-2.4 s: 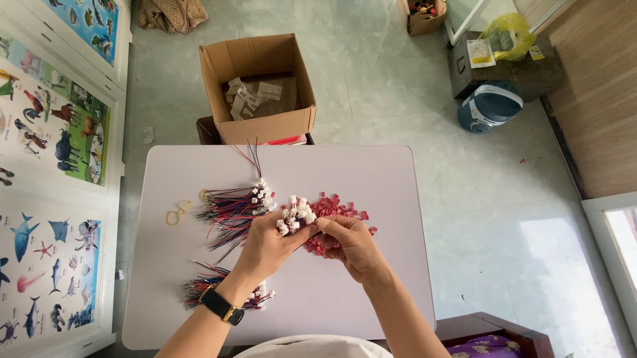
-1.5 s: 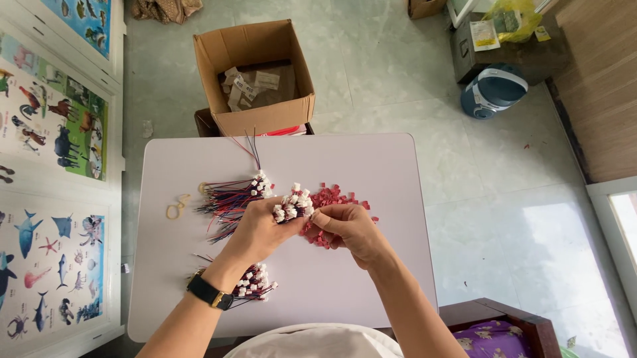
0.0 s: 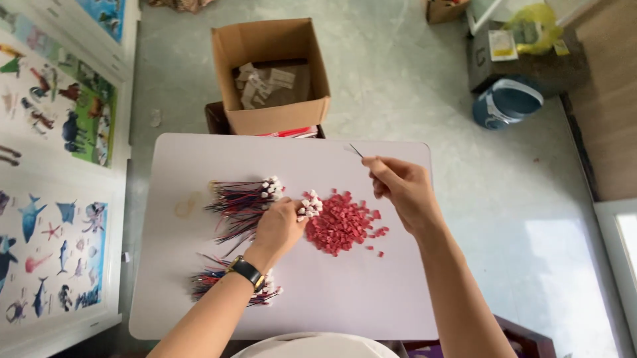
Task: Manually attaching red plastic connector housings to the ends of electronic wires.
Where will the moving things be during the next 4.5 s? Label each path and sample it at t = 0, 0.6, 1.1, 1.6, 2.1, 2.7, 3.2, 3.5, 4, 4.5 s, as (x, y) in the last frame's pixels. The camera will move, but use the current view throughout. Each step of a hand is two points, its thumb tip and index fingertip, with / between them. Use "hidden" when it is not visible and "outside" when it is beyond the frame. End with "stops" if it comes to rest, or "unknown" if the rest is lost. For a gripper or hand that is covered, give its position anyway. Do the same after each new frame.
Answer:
bundle of wires with white connectors: (308, 207) (316, 199) (335, 215) (331, 214) (310, 230) (235, 222) (314, 217) (300, 202) (329, 219) (330, 220)
wire lead with white connector: (360, 155) (377, 212) (361, 223) (357, 232) (331, 238) hidden hidden hidden hidden hidden
wire lead with white connector: hidden hidden hidden hidden hidden (269, 194) (360, 186) (355, 222) (347, 227) (343, 230)
left hand: (306, 219)/(303, 215) (328, 218)/(318, 212) (355, 229)/(340, 233) (346, 230)/(327, 242) (331, 238)/(311, 253) (258, 229)/(249, 243) (316, 230)/(309, 227) (320, 219)/(303, 221) (342, 237)/(333, 244) (347, 235)/(328, 246)
right hand: (372, 163)/(366, 161) (371, 214)/(367, 214) (346, 220)/(342, 222) (350, 224)/(345, 227) (325, 229)/(321, 234) (264, 194)/(263, 189) (389, 192)/(387, 185) (373, 221)/(370, 220) (348, 226)/(342, 226) (345, 226)/(340, 229)

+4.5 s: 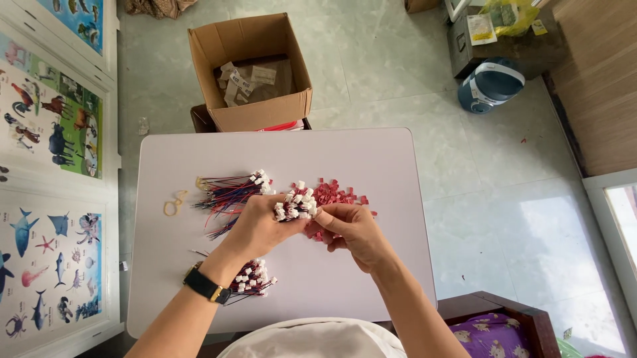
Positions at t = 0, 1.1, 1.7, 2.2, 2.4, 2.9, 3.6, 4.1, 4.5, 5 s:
bundle of wires with white connectors: (296, 204) (182, 218) (300, 214) (311, 216) (301, 211) (293, 201) (289, 219) (264, 213) (302, 253) (272, 198)
wire lead with white connector: hidden (255, 178) (327, 181) (327, 210) (318, 208) (310, 212) (308, 223) hidden hidden hidden
wire lead with white connector: hidden hidden (287, 171) (287, 171) (287, 171) (287, 171) (287, 171) (287, 174) (291, 183) (305, 180)
left hand: (313, 218)/(294, 229) (211, 215)/(206, 223) (294, 228)/(290, 222) (305, 221)/(307, 208) (305, 215)/(310, 210) (306, 221)/(298, 217) (293, 225)/(287, 236) (270, 232)/(269, 228) (287, 254)/(284, 256) (287, 216)/(279, 218)
right hand: (316, 212)/(314, 216) (265, 189)/(262, 185) (356, 186)/(354, 175) (314, 211)/(309, 212) (318, 209)/(312, 210) (315, 212)/(319, 197) (305, 217)/(302, 220) (308, 184)/(312, 183) (314, 192)/(319, 190) (319, 182)/(317, 178)

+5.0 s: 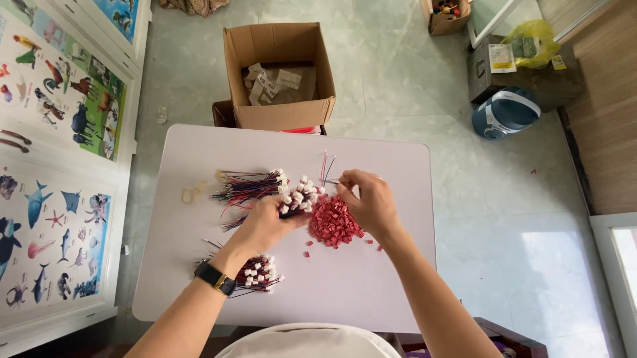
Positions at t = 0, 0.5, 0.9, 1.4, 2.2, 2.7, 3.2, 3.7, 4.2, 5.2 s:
bundle of wires with white connectors: (298, 197) (337, 195) (337, 199) (304, 210) (323, 252) (323, 206) (315, 211) (306, 210) (308, 211) (255, 233)
wire lead with white connector: (331, 183) (354, 205) (353, 207) (322, 213) hidden hidden hidden hidden hidden hidden
wire lead with white connector: (325, 169) (325, 169) (325, 169) (325, 169) (330, 179) (333, 233) (320, 244) (332, 228) (332, 223) hidden
left hand: (311, 216)/(302, 217) (353, 210)/(343, 209) (349, 213)/(345, 212) (306, 218)/(304, 222) (306, 260)/(305, 253) (332, 223)/(331, 229) (334, 236)/(321, 238) (323, 228)/(312, 238) (323, 227)/(305, 240) (254, 251)/(256, 243)
right hand: (342, 186)/(341, 183) (356, 205)/(363, 195) (356, 205)/(353, 215) (319, 210)/(318, 217) (333, 179)/(337, 180) (341, 229)/(336, 229) (337, 231)/(334, 233) (339, 217)/(337, 214) (333, 216)/(327, 223) (287, 264)/(287, 256)

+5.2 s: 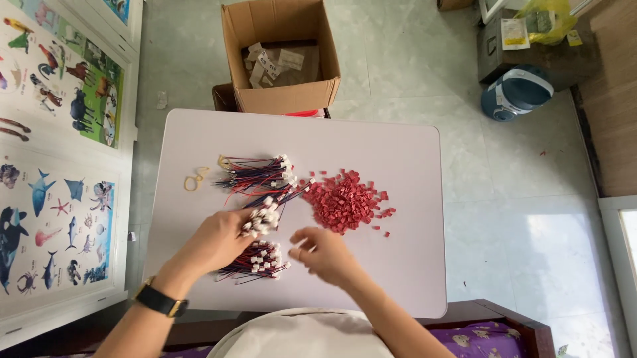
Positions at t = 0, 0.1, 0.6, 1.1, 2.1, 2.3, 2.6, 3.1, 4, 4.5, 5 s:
bundle of wires with white connectors: (260, 219) (255, 230) (252, 253) (210, 232) (191, 232) (186, 232) (194, 237) stops
bundle of wires with white connectors: (251, 260) (251, 260) (234, 263) (197, 238) hidden hidden hidden hidden hidden hidden hidden
loose bunch of red, blue and black wires: (259, 178) (259, 178) (259, 178) (259, 178) (238, 177) (280, 214) (322, 252) (359, 260) stops
small bunch of wires with white connectors: hidden hidden hidden hidden hidden hidden hidden (385, 243) (368, 212) (358, 212) (356, 215)
left hand: (259, 236)/(261, 229) (250, 246)/(248, 233) (253, 271)/(251, 246) (218, 253)/(211, 232) (211, 245)/(184, 233) (214, 240)/(174, 224) (293, 261)/(270, 215) (283, 199)/(285, 195) (347, 187)/(360, 174) (355, 217)/(367, 212) (359, 223)/(363, 219)
right hand: (292, 250)/(293, 242) (286, 263)/(290, 254) (297, 266)/(291, 259) (288, 245)/(285, 245) (281, 184)/(259, 156) (328, 227)/(312, 193) (360, 264)/(344, 235) (387, 246)/(382, 236) (377, 208)/(370, 211) (363, 212)/(354, 213) (366, 216)/(356, 221)

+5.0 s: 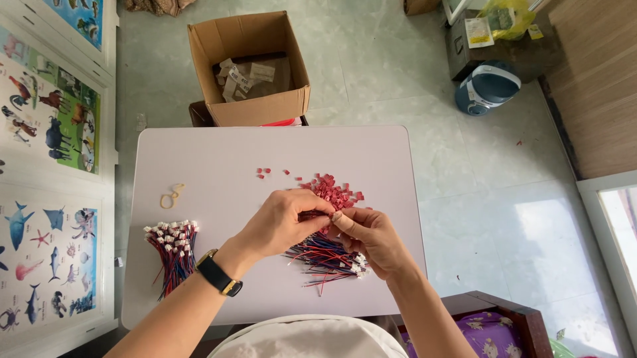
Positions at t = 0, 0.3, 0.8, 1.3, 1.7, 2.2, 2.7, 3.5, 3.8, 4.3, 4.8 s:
small bunch of wires with white connectors: (328, 215) (333, 215) (333, 212) (264, 207) (274, 225) (278, 210) (329, 220) (324, 220) (327, 220) (283, 165) (288, 159)
wire lead with white connector: hidden hidden hidden (370, 263) (379, 267) (385, 263) (346, 235) (342, 226) (346, 221) hidden hidden
wire lead with white connector: hidden hidden hidden hidden hidden hidden hidden hidden hidden (354, 251) (352, 236)
left hand: (329, 222)/(333, 217) (333, 222)/(340, 216) (329, 218)/(338, 219) (265, 215)/(261, 222) (271, 230)/(270, 227) (289, 216)/(293, 216) (335, 233)/(342, 225) (338, 229)/(338, 233) (341, 223)/(347, 218) (286, 171)/(282, 171) (293, 168)/(291, 170)
right hand: (339, 215)/(332, 221) (340, 216)/(334, 220) (341, 211)/(336, 216) (377, 266)/(380, 257) (385, 269)/(383, 270) (405, 265)/(401, 262) (354, 241)/(353, 233) (347, 224)/(340, 226) (352, 219)/(348, 223) (357, 257)/(361, 250) (361, 243)/(359, 235)

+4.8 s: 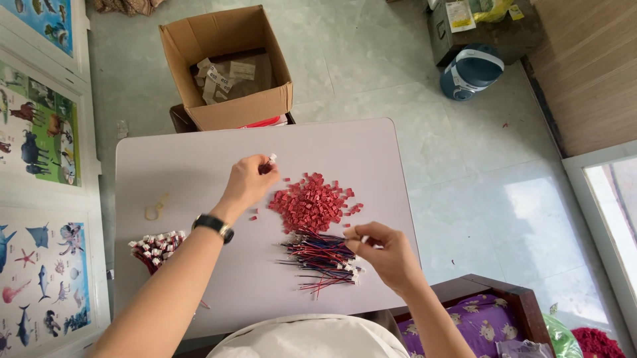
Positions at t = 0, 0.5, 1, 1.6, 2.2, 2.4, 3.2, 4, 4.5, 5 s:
small bunch of wires with white connectors: (269, 162) (295, 212) (294, 217) (301, 227) (246, 194) (252, 207) (260, 204) (281, 214) (289, 214) (286, 226)
wire lead with white connector: (338, 237) (313, 213) (316, 223) (323, 226) hidden hidden hidden hidden hidden hidden
wire lead with white connector: hidden hidden hidden hidden (356, 245) (353, 241) (315, 218) (308, 214) (311, 218) (304, 224)
left hand: (274, 171)/(272, 174) (309, 220)/(309, 222) (309, 229)/(317, 222) (320, 233)/(322, 235) (259, 207)/(257, 200) (255, 216)/(251, 213) (288, 211)/(286, 206) (302, 220)/(305, 218) (307, 225)/(312, 228) (295, 234)/(300, 226)
right hand: (348, 244)/(346, 235) (319, 212)/(316, 217) (324, 220)/(327, 215) (329, 224)/(327, 229) (355, 253)/(356, 243) (362, 247)/(354, 235) (321, 219)/(319, 215) (314, 216)/(306, 216) (313, 215)/(309, 216) (307, 227)/(305, 226)

